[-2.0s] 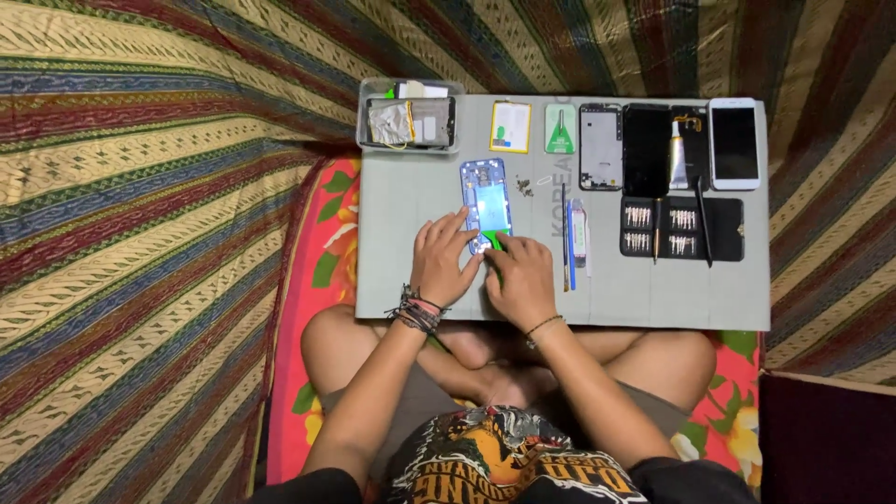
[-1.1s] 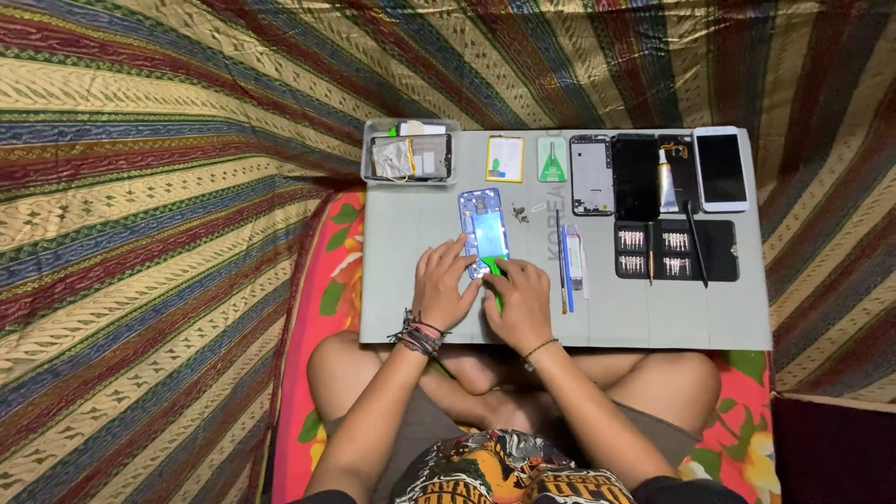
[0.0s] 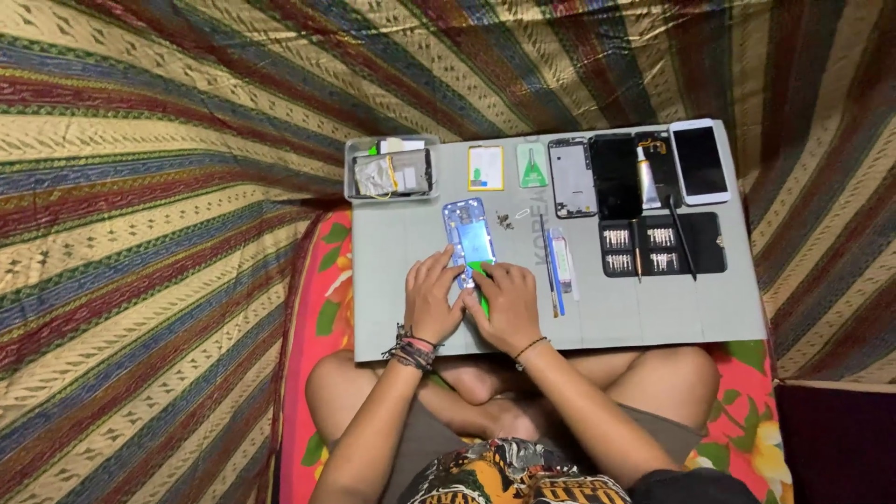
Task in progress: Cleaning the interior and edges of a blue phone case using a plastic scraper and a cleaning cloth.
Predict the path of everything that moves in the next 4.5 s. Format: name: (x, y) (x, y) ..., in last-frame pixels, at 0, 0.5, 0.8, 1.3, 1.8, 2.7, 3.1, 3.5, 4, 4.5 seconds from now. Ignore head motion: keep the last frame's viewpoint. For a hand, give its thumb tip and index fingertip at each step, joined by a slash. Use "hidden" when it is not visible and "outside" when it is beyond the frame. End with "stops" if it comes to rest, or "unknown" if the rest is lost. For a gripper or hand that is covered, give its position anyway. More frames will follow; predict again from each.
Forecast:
green plastic scraper: (482, 286) (479, 278) (484, 290) (481, 283) (478, 271) (477, 268) (482, 288) (475, 255) (473, 240) (472, 243)
right hand: (462, 295)/(473, 274) (459, 285)/(470, 267) (465, 297)/(474, 281) (463, 293)/(471, 275) (460, 281)/(469, 260) (461, 278)/(468, 259) (469, 299)/(473, 279) (456, 265)/(465, 247) (458, 253)/(464, 239) (462, 260)/(466, 244)

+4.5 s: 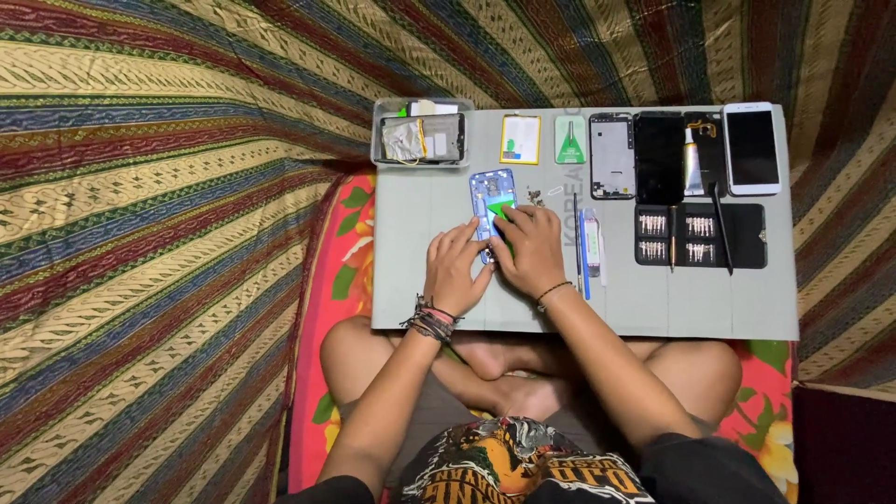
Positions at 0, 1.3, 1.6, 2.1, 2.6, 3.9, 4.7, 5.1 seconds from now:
green plastic scraper: (501, 218) (501, 217) (501, 219) (507, 238) (506, 239) (503, 231) stops
right hand: (489, 235)/(494, 219) (489, 235)/(494, 220) (492, 234)/(493, 222) (490, 246)/(502, 247) (488, 252)/(505, 257) (495, 242)/(490, 228) (497, 239)/(491, 220) (500, 233)/(498, 223)

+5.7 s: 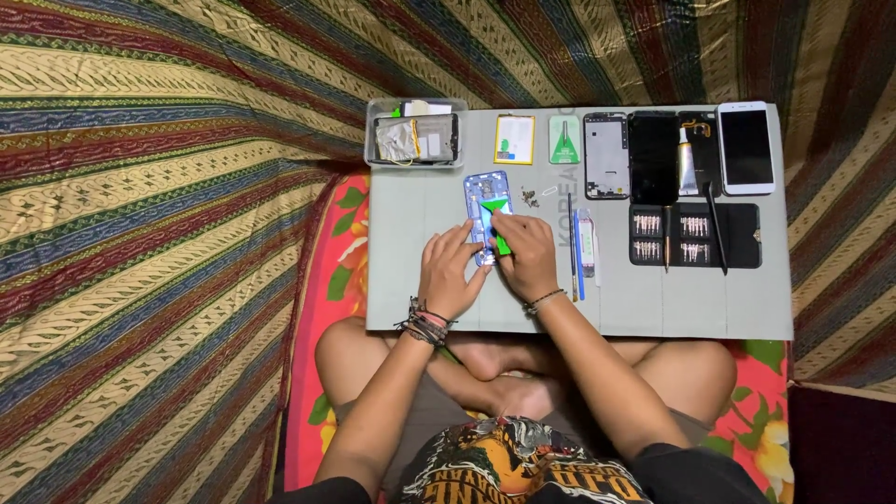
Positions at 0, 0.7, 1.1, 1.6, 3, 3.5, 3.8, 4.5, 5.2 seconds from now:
blue phone case frame: (489, 217) (489, 218) (489, 217) (488, 217) (487, 219) (486, 218) (488, 221) (502, 249) (505, 251)
green plastic scraper: (500, 228) (499, 227) (500, 231) (498, 229) (495, 234) (495, 230) (496, 234) (511, 260) (515, 260)
left hand: (488, 266)/(481, 246) (489, 266)/(481, 246) (489, 266)/(481, 245) (489, 266)/(481, 246) (487, 268)/(479, 247) (487, 269)/(479, 248) (488, 269)/(480, 252) (498, 294)/(486, 284) (495, 297)/(486, 285)
right hand: (487, 237)/(489, 217) (490, 234)/(491, 216) (489, 235)/(492, 218) (487, 234)/(490, 218) (485, 237)/(487, 221) (484, 236)/(487, 220) (485, 236)/(488, 223) (498, 264)/(503, 254) (502, 259)/(505, 254)

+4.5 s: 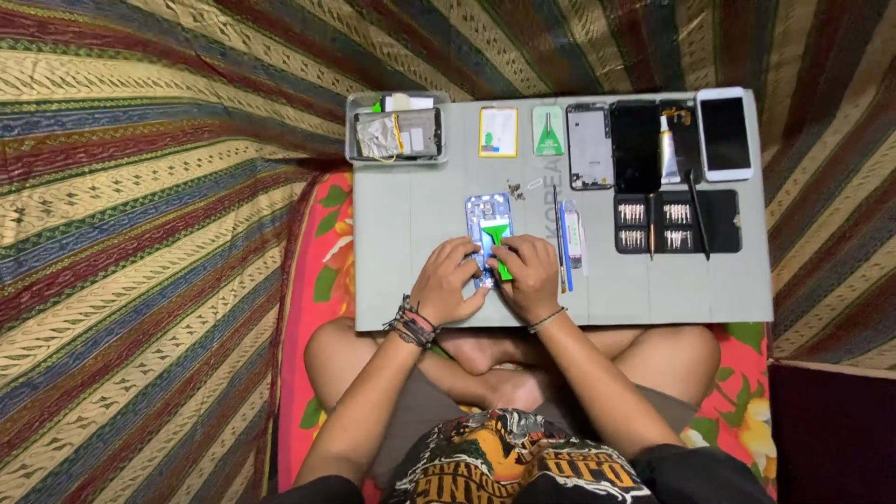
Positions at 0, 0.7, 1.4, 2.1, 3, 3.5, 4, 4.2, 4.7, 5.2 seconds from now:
green plastic scraper: (500, 252) (503, 251) (505, 267) (508, 274) (506, 280) (509, 296) (508, 299) (505, 283) (512, 302) (504, 289)
right hand: (487, 256)/(492, 246) (490, 251)/(493, 246) (491, 266)/(494, 262) (494, 274)/(497, 271) (493, 279)/(494, 274) (497, 298)/(495, 291) (494, 300)/(493, 291) (494, 285)/(493, 276) (501, 307)/(498, 295) (494, 292)/(492, 280)

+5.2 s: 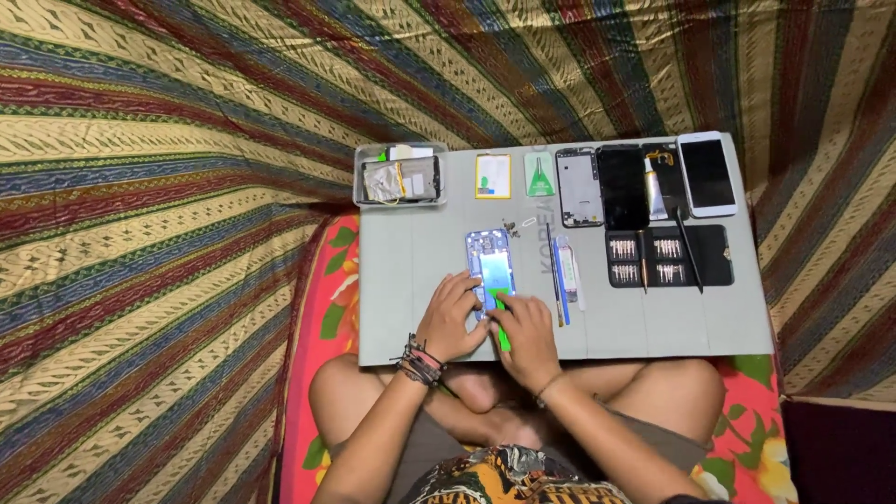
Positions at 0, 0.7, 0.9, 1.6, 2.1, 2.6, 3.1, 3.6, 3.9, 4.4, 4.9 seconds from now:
green plastic scraper: (501, 321) (506, 328) (507, 339) (505, 290) (510, 274) (509, 258) (515, 253) (516, 262) (527, 262) (523, 258) (514, 262)
right hand: (492, 323)/(489, 312) (495, 330)/(492, 323) (497, 341)/(493, 335) (501, 299)/(500, 279) (502, 284)/(503, 270) (504, 268)/(501, 251) (506, 263)/(506, 256) (506, 267)/(504, 261) (513, 266)/(514, 261) (513, 267)/(517, 261) (508, 270)/(513, 267)

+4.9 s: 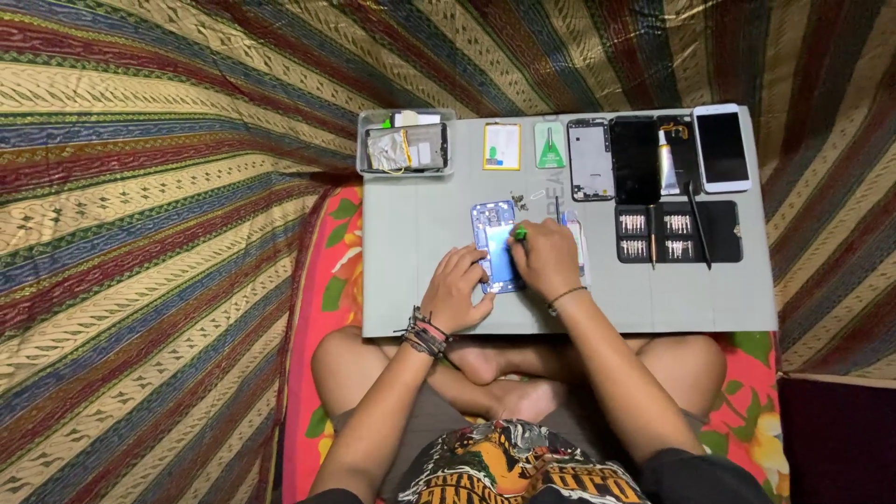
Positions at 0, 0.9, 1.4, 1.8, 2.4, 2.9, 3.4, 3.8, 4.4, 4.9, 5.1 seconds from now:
green plastic scraper: (519, 235) (514, 264) (510, 251) (512, 229) (502, 245) (509, 252) (534, 255) (517, 247) (526, 245) stops
thin dark brush: (571, 228) (571, 228) (571, 228) (571, 228) (571, 228) (571, 228) (571, 228) (571, 228) (568, 238) (562, 246) (564, 247)
left hand: (494, 294)/(483, 282) (494, 293)/(483, 281) (494, 292)/(483, 282) (493, 292)/(482, 282) (492, 291)/(482, 280) (492, 291)/(482, 280) (505, 299)/(475, 266) (508, 304)/(489, 257) stops
right hand: (513, 244)/(517, 240) (513, 272)/(508, 265) (507, 259)/(502, 256) (505, 236)/(510, 238) (496, 254)/(499, 255) (500, 259)/(502, 255) (526, 271)/(518, 269) (510, 271)/(517, 241) (569, 265)/(574, 257) (557, 275)/(563, 266) (559, 272)/(561, 259)

